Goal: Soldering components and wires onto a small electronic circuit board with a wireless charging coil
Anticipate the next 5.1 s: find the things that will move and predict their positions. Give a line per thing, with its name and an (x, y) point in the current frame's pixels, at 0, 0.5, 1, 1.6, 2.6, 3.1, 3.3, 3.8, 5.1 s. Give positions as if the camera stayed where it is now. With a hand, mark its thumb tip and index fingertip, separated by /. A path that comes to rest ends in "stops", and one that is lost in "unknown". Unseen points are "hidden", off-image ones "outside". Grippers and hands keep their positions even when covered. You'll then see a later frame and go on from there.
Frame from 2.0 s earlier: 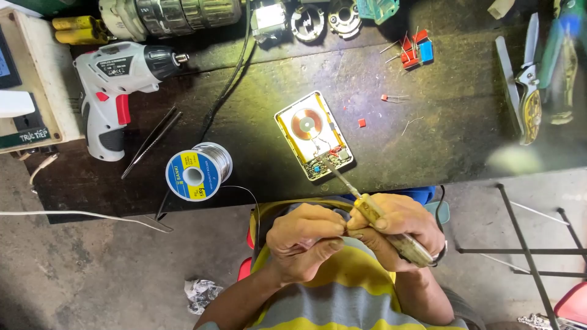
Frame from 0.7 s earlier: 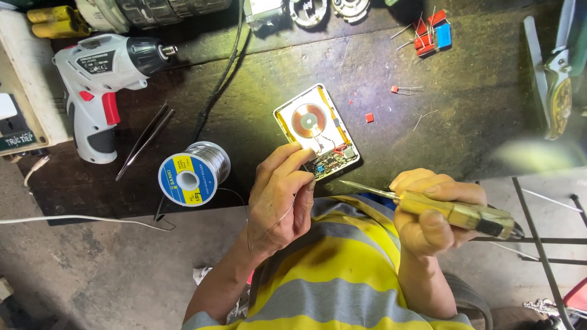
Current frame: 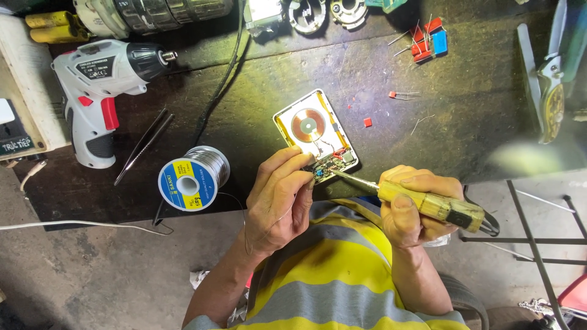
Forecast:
right hand: (400, 194)/(415, 190) (393, 189)/(406, 185) (388, 190)/(402, 184) (392, 189)/(404, 183) (390, 190)/(404, 183) (391, 191)/(405, 185) (390, 191)/(404, 185) (387, 190)/(401, 184) (386, 189)/(399, 182)

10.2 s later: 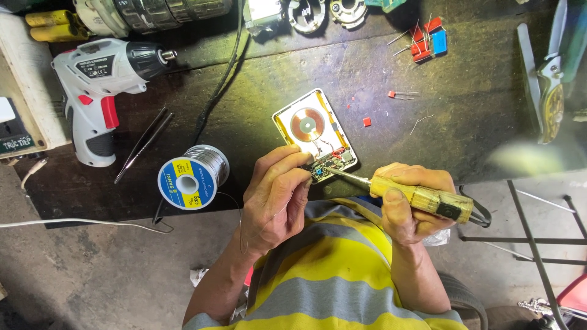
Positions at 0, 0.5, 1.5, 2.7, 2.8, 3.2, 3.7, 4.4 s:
strand of solder wire: (280, 209) (280, 209) (285, 213) (290, 224) (291, 222) (292, 220) (294, 219) (292, 215)
left hand: (311, 180)/(312, 176) (312, 179)/(313, 176) (313, 182)/(315, 181) (314, 213)/(318, 204) (310, 211)/(316, 205) (309, 208)/(318, 200) (312, 209)/(318, 201) (309, 205)/(313, 200)

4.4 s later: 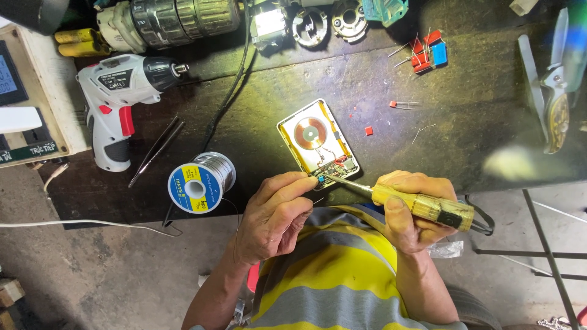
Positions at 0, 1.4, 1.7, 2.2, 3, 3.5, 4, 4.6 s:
strand of solder wire: (293, 220) (306, 228) (307, 227) (306, 228) (306, 227) (305, 226) stops
left hand: (310, 210)/(314, 205) (325, 194)/(323, 191) (324, 193)/(322, 190) (325, 192)/(322, 190) (323, 191)/(321, 189) stops

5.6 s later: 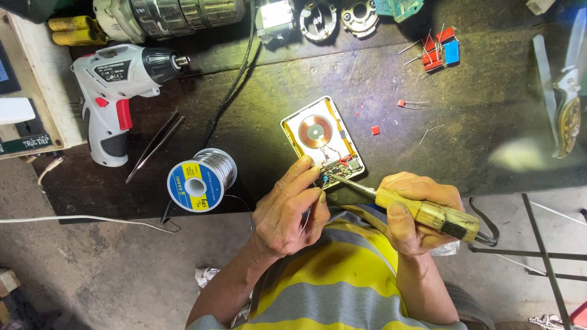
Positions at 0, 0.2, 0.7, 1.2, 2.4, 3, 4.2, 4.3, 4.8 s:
yellow-handled soldering iron: (405, 204) (404, 204) (405, 204) (405, 204) (429, 204) (427, 201) (411, 202) stops
left hand: (324, 193)/(322, 191) (324, 193)/(322, 191) (324, 193)/(322, 191) (324, 193)/(322, 191) (318, 205)/(314, 196) (324, 197)/(322, 194) stops
right hand: (391, 202)/(406, 194) (392, 203)/(406, 195) (392, 201)/(407, 194) (390, 202)/(404, 194) (430, 207)/(437, 192) (420, 198)/(431, 186) (394, 200)/(407, 189) stops

